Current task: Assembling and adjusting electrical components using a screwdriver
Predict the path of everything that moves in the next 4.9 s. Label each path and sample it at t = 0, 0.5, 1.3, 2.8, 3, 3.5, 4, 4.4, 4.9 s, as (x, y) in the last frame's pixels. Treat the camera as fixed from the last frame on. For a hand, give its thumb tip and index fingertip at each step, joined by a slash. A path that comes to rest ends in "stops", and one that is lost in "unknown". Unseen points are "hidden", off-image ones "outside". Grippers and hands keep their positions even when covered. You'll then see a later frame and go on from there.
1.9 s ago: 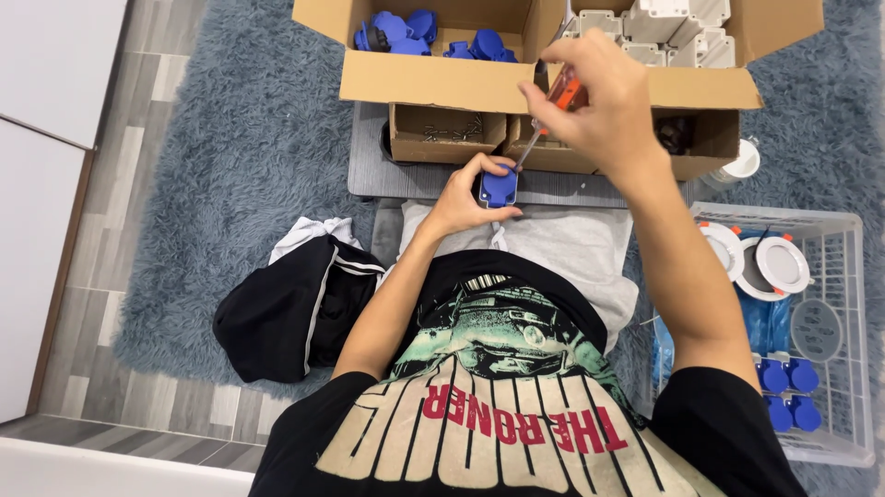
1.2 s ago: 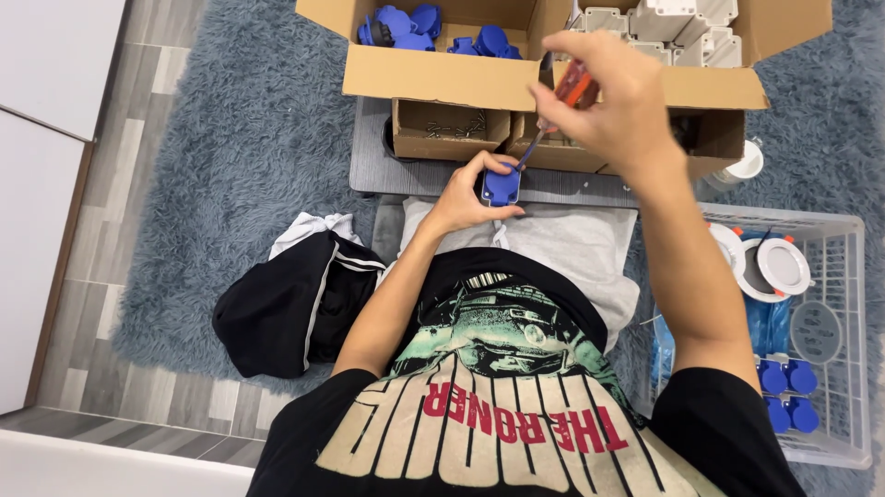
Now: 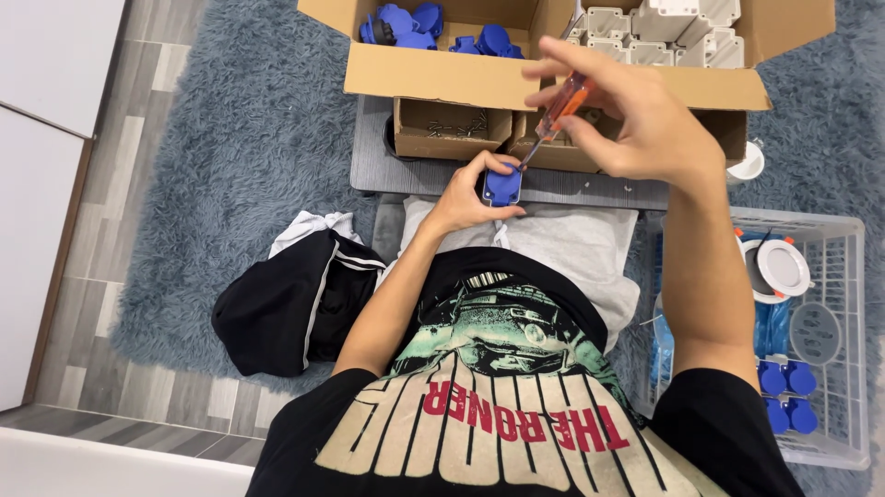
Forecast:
orange-handled screwdriver: (549, 124) (557, 123) (551, 118) (522, 114) (517, 119) (515, 122) (517, 125) (522, 127) (526, 127)
left hand: (519, 217)/(503, 177) (519, 216)/(502, 177) (519, 216)/(502, 178) (526, 209)/(509, 176) (531, 205)/(515, 176) (530, 198)/(516, 169) (494, 166)/(476, 144) (484, 156)/(468, 136) (480, 154)/(465, 134)
right hand: (566, 128)/(543, 45) (534, 97)/(554, 59) (545, 98)/(556, 38) (540, 118)/(565, 87) (525, 121)/(547, 98) (525, 121)/(545, 99) (528, 121)/(550, 99) (533, 121)/(557, 98) (539, 123)/(563, 97)

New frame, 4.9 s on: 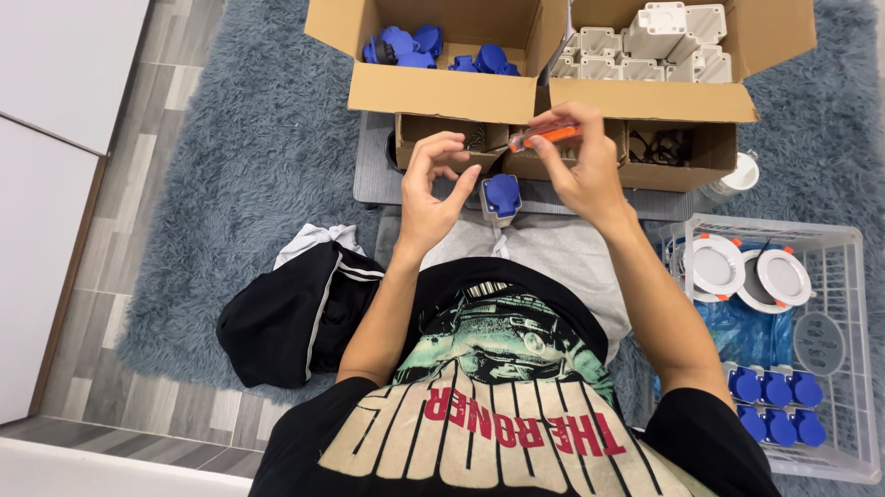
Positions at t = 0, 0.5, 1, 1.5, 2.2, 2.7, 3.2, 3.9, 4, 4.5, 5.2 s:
orange-handled screwdriver: (521, 141) (584, 123) (585, 128) (596, 132) (588, 141) (618, 134) (629, 137) (553, 158) (546, 157) stops
small metal screw: hidden (452, 135) (451, 140) (457, 144) (451, 149) (480, 169) (535, 186) (511, 203) (509, 203) (508, 206) hidden
left hand: (478, 167)/(462, 148) (448, 154)/(436, 118) (453, 152)/(455, 132) (449, 155)/(450, 140) (443, 159)/(444, 147) (472, 180)/(474, 168) (508, 211)/(503, 174) (510, 227)/(507, 180) stops
right hand: (534, 137)/(556, 112) (630, 117)/(673, 92) (637, 121)/(677, 99) (653, 126)/(692, 104) (639, 142)/(681, 118) (667, 122)/(742, 67) (664, 111)/(726, 70) (575, 156)/(585, 83) (564, 155)/(578, 87) (544, 158)/(554, 95) (530, 150)/(547, 94)

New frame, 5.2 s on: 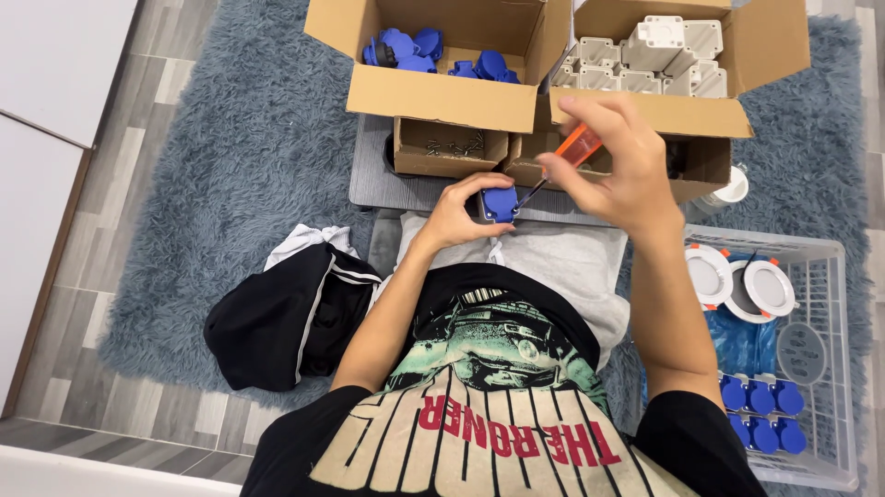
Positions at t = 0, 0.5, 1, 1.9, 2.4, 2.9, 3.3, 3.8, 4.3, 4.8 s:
orange-handled screwdriver: (555, 162) (555, 165) (551, 175) (556, 166) (551, 174) (552, 169) (554, 167) (561, 164) (553, 176) (551, 180)
right hand: (539, 154)/(560, 100) (538, 147)/(558, 104) (555, 177)/(549, 121) (541, 148)/(558, 104) (565, 174)/(558, 104) (537, 147)/(554, 95) (548, 160)/(554, 105) (586, 160)/(578, 83) (540, 149)/(558, 111) (558, 190)/(549, 141)

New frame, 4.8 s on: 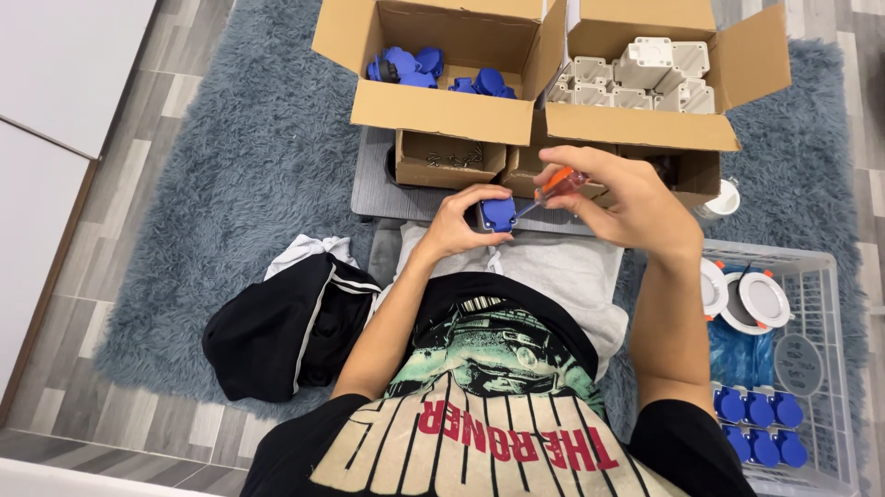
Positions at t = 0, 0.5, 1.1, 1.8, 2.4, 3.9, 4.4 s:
orange-handled screwdriver: (546, 189) (561, 185) (523, 267) (498, 292) stops
white socket box with blue cap: (495, 215) (498, 215) (500, 215) (498, 222) (529, 246) stops
left hand: (511, 239)/(509, 197) (520, 232)/(512, 194) (517, 232)/(510, 195) (515, 243)/(505, 195) (527, 278)/(525, 219) (524, 275)/(524, 206) (523, 272)/(522, 207)
right hand: (553, 200)/(544, 152) (559, 161)/(597, 121) (519, 262)/(506, 249) (500, 286)/(493, 270) (548, 245)/(548, 209) (541, 259)/(562, 213) (563, 245)/(552, 212)

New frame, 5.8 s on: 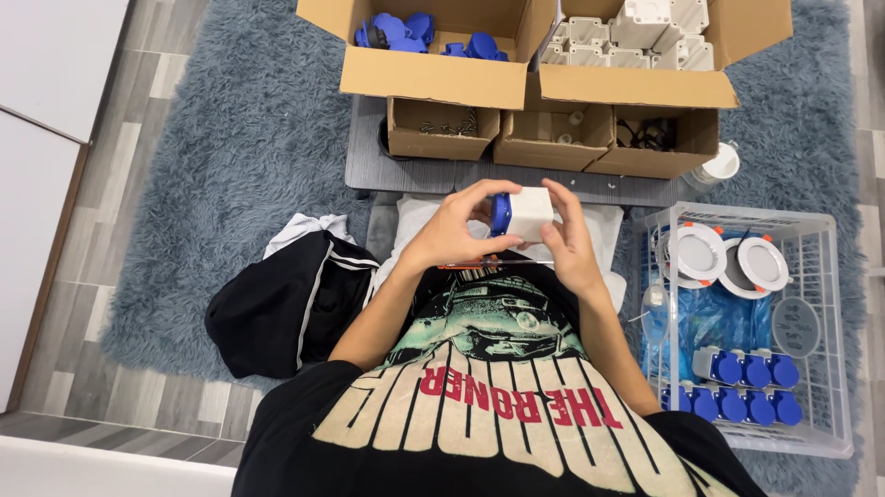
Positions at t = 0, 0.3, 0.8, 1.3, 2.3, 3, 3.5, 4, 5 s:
white socket box with blue cap: (521, 215) (522, 215) (519, 222) (504, 210) (486, 190) (478, 188) (480, 187) (473, 186) (490, 207)
left hand: (515, 243)/(517, 186) (517, 244)/(517, 185) (517, 251)/(521, 195) (501, 239)/(503, 183) (472, 192)/(479, 159) (453, 173)/(471, 157) (465, 182)/(476, 159) (490, 220)/(473, 166) (488, 215)/(486, 169)
right hand: (542, 223)/(547, 182) (531, 235)/(542, 191) (543, 221)/(543, 186) (576, 238)/(570, 216) (597, 187)/(600, 197) (625, 262)/(627, 262) (627, 271)/(629, 270) (592, 196)/(597, 200) (546, 244)/(549, 212)

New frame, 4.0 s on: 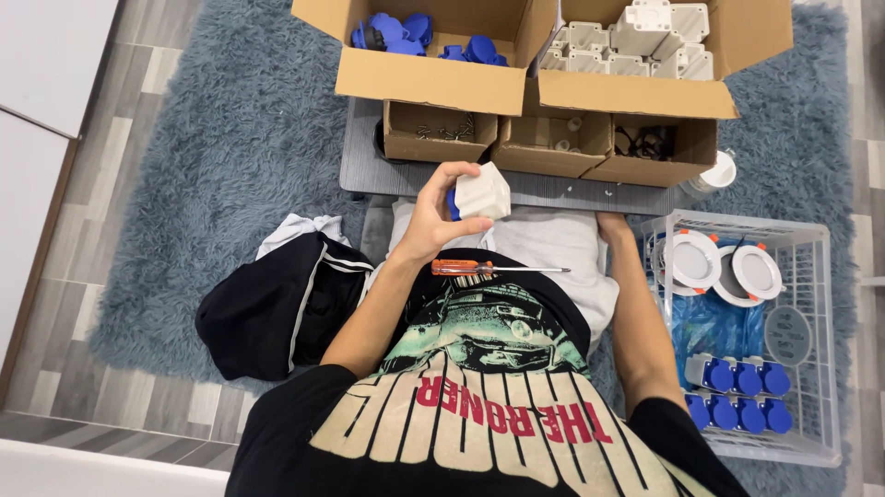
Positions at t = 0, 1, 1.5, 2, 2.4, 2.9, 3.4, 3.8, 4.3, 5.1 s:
white socket box with blue cap: (478, 195) (495, 216) (518, 236) (518, 232) (519, 234) (518, 239) (519, 230) (520, 236) (515, 241) (523, 236)
left hand: (495, 229)/(479, 174) (493, 225)/(492, 177) (519, 263)/(508, 198) (512, 251)/(513, 201) (515, 263)/(518, 211) (508, 245)/(514, 206) (512, 260)/(515, 212) (507, 247)/(512, 202) (506, 246)/(519, 209) (517, 268)/(521, 209)
right hand: (594, 205)/(598, 209) (549, 254)/(554, 222) (508, 256)/(532, 217) (506, 267)/(534, 212) (526, 248)/(537, 207) (511, 263)/(533, 224) (528, 242)/(539, 199) (516, 258)/(538, 211) (507, 265)/(520, 233) (516, 253)/(539, 199)

